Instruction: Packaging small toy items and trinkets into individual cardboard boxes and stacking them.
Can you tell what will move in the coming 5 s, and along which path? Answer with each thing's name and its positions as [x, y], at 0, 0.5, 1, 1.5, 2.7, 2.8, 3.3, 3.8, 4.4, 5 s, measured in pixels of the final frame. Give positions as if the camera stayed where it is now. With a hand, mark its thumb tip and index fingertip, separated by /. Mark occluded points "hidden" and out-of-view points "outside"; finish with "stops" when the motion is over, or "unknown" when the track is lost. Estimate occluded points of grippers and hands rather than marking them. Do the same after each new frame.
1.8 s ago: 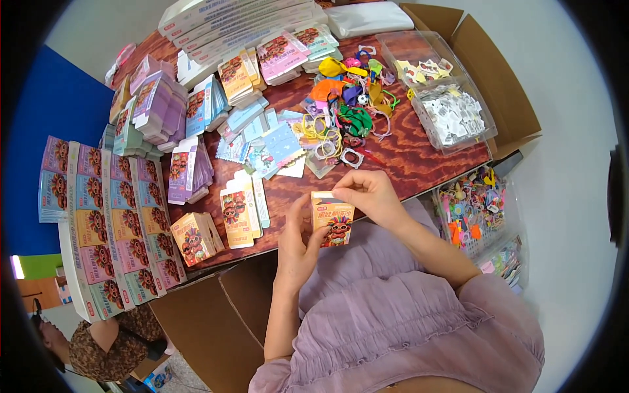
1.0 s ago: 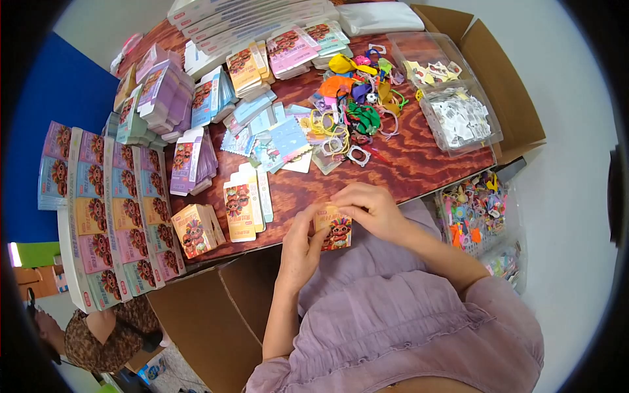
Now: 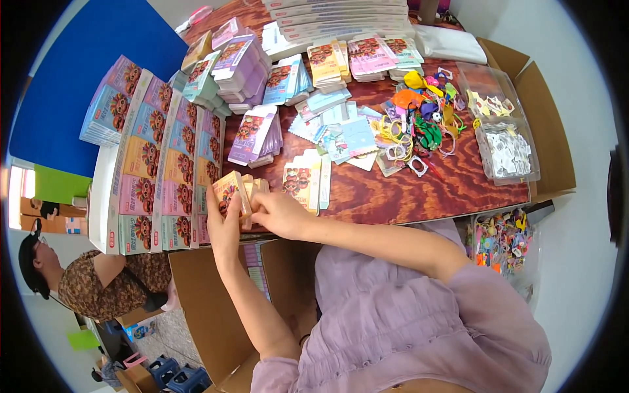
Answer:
orange printed toy box: [299, 185] [296, 202] [355, 231] [391, 220] [402, 224] [402, 226] [397, 230] [323, 191] [348, 185] [386, 191]
light blue flat packet: [357, 137] [357, 137] [357, 137] [357, 137] [357, 137] [357, 137] [357, 137] [354, 135] [389, 127] [397, 185]
left hand: [232, 195]/[213, 185] [237, 195]/[206, 180] [359, 238]/[363, 213] [365, 212]/[372, 201] [377, 226]/[368, 201] [377, 228]/[369, 200] [372, 229]/[376, 199] [334, 208]/[311, 183] [356, 205]/[327, 180] [372, 212]/[357, 175]
right hand: [255, 216]/[259, 211] [301, 188]/[295, 172] [351, 219]/[352, 213] [387, 196]/[379, 192] [395, 204]/[397, 202] [396, 202]/[398, 202] [402, 218]/[396, 208] [359, 161]/[355, 149] [404, 116]/[403, 120] [403, 183]/[409, 182]

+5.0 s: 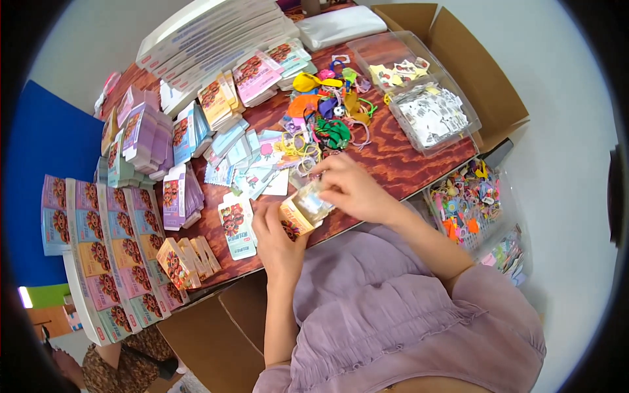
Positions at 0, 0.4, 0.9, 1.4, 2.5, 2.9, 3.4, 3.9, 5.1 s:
orange printed toy box: [299, 215] [301, 214] [288, 218] [298, 215] [337, 202] [316, 213] [315, 215] [305, 211] [299, 206]
pink cord trinket: [360, 134] [360, 134] [382, 135] [373, 125] [363, 172] stops
small soccer ball trinket: [337, 112] [337, 112] [337, 112] [337, 112] [342, 111] [320, 196] hidden hidden hidden
left hand: [307, 230]/[276, 203] [312, 228]/[279, 202] [309, 228]/[273, 204] [320, 232]/[285, 205] [351, 226]/[327, 188] [338, 222]/[306, 195] [335, 222]/[301, 200] [325, 221]/[293, 199] [324, 222]/[289, 195]
right hand: [323, 194]/[330, 191] [327, 179]/[323, 178] [385, 107]/[382, 114] [389, 99]/[378, 100] [339, 118]/[342, 106] [325, 201]/[314, 185] [308, 182]/[299, 182] [316, 213]/[314, 201] [446, 108]/[445, 107]

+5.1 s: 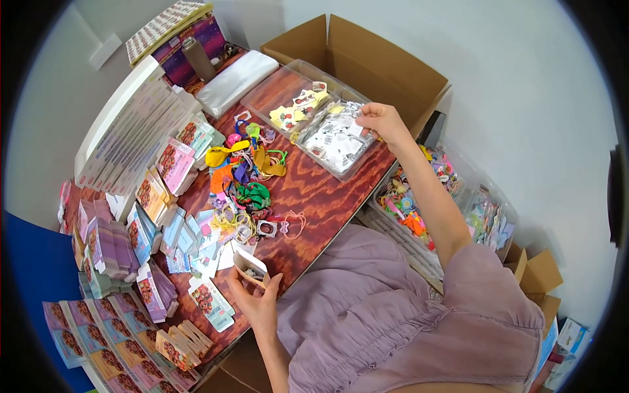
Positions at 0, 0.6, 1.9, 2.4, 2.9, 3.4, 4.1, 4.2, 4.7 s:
orange printed toy box: [252, 270] [252, 272] [279, 250] [273, 271] [256, 275] [262, 273] [278, 283] stops
small white sticker: [362, 120] [359, 122] [302, 218] [266, 252] [247, 263] hidden hidden hidden hidden
left hand: [279, 276]/[240, 263] [278, 278]/[241, 266] [296, 261]/[256, 250] [291, 271]/[250, 264] [278, 269]/[234, 271] [272, 289]/[241, 278] [271, 292]/[253, 277] [272, 290]/[253, 276] [273, 288]/[248, 278]
right hand: [357, 120]/[357, 119] [357, 114]/[357, 111] [293, 208]/[290, 209] [272, 257]/[271, 246] [260, 269]/[249, 257] [277, 271]/[266, 251] [280, 262]/[260, 248] [278, 262]/[259, 248] [280, 276]/[260, 255]

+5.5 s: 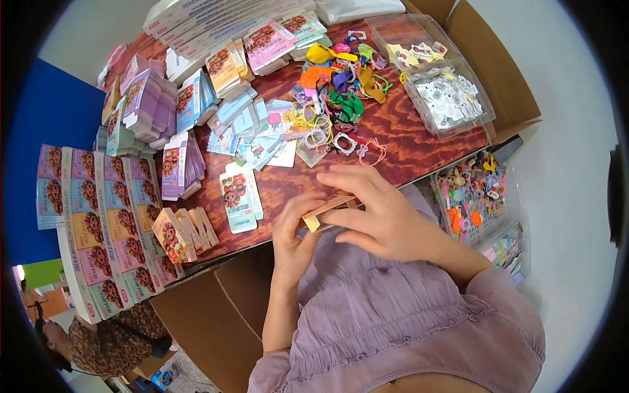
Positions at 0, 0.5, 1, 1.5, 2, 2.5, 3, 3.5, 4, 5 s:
orange printed toy box: [172, 236] [172, 236] [172, 236] [172, 236] [172, 236] [172, 236] [172, 236] [172, 236] [183, 220] [209, 233]
orange printed toy box: [327, 213] [325, 218] [326, 212] [326, 200] [340, 214] [345, 217] [344, 226] [177, 244] [181, 234] [224, 232]
left hand: [324, 224]/[320, 201] [329, 227]/[323, 206] [337, 227]/[327, 206] [329, 217]/[306, 185] [328, 224]/[316, 199] [329, 221]/[315, 189] [330, 225]/[332, 205] [172, 243]/[148, 229] [174, 236]/[186, 231] [238, 226]/[183, 239]
right hand: [344, 239]/[336, 220] [342, 243]/[338, 220] [348, 239]/[337, 215] [341, 205]/[329, 183] [346, 202]/[338, 184] [342, 196]/[344, 192] [352, 211]/[344, 204] [262, 215]/[254, 200] [189, 200]/[188, 215] [183, 198]/[178, 210]

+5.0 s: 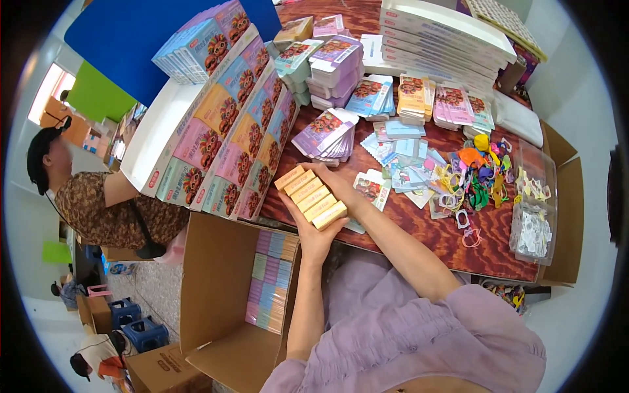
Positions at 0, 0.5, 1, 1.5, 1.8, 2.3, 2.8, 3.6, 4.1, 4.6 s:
orange printed toy box: [320, 207] [316, 203] [146, 86] [158, 96] [154, 92] [162, 81] [163, 82] [172, 76] [170, 79] [160, 77]
orange printed toy box: [329, 216] [333, 215] [136, 97] [162, 111] [161, 107] [163, 96] [164, 91] [174, 79] [178, 86] [185, 80]
bunch of orange toy boxes: [303, 190] [283, 166] [119, 86] [140, 91] [135, 89] [141, 82] [136, 87] [145, 84] [145, 83] [153, 70]
left hand: [347, 221]/[284, 193] [349, 209]/[240, 175] [169, 81]/[102, 103] [173, 89]/[152, 90] [174, 86]/[176, 84] [160, 96]/[166, 94] [174, 115]/[177, 117] [127, 85]/[147, 84] [130, 82]/[159, 79] [135, 104]/[141, 99]
right hand: [319, 163]/[299, 167] [298, 129]/[272, 134] [123, 51]/[122, 78] [146, 46]/[152, 69] [185, 113]/[185, 73] [187, 109]/[184, 94] [183, 126]/[185, 118] [173, 127]/[177, 123] [156, 152]/[162, 135] [240, 197]/[242, 191]

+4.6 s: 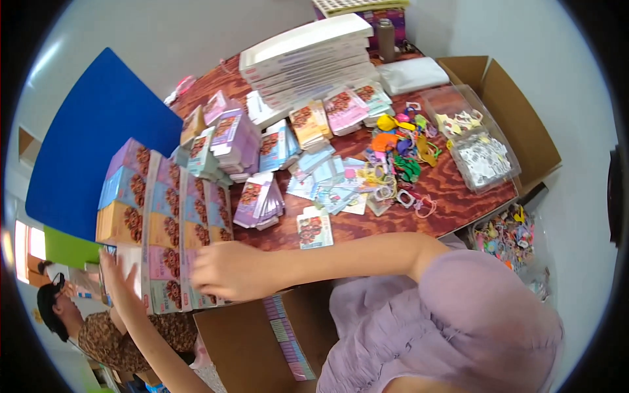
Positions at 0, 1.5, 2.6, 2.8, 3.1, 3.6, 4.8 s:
bunch of flat pink boxes: [345, 109] [337, 102] [327, 93] [327, 91] [316, 142] [309, 230] [323, 238]
pink printed toy box: hidden hidden [338, 115] [338, 115] [338, 119] [340, 100] [379, 245]
left hand: [104, 251]/[107, 244] [349, 116]/[313, 104] [334, 107]/[324, 108] [332, 105]/[323, 105] [321, 160]/[299, 147] [327, 247]/[290, 231] [379, 245]/[372, 228]
right hand: [206, 287]/[206, 283] [373, 98]/[371, 86] [377, 121]/[371, 115] [348, 110]/[355, 104] [334, 118]/[349, 99] [348, 92]/[357, 95] [385, 235]/[376, 223]

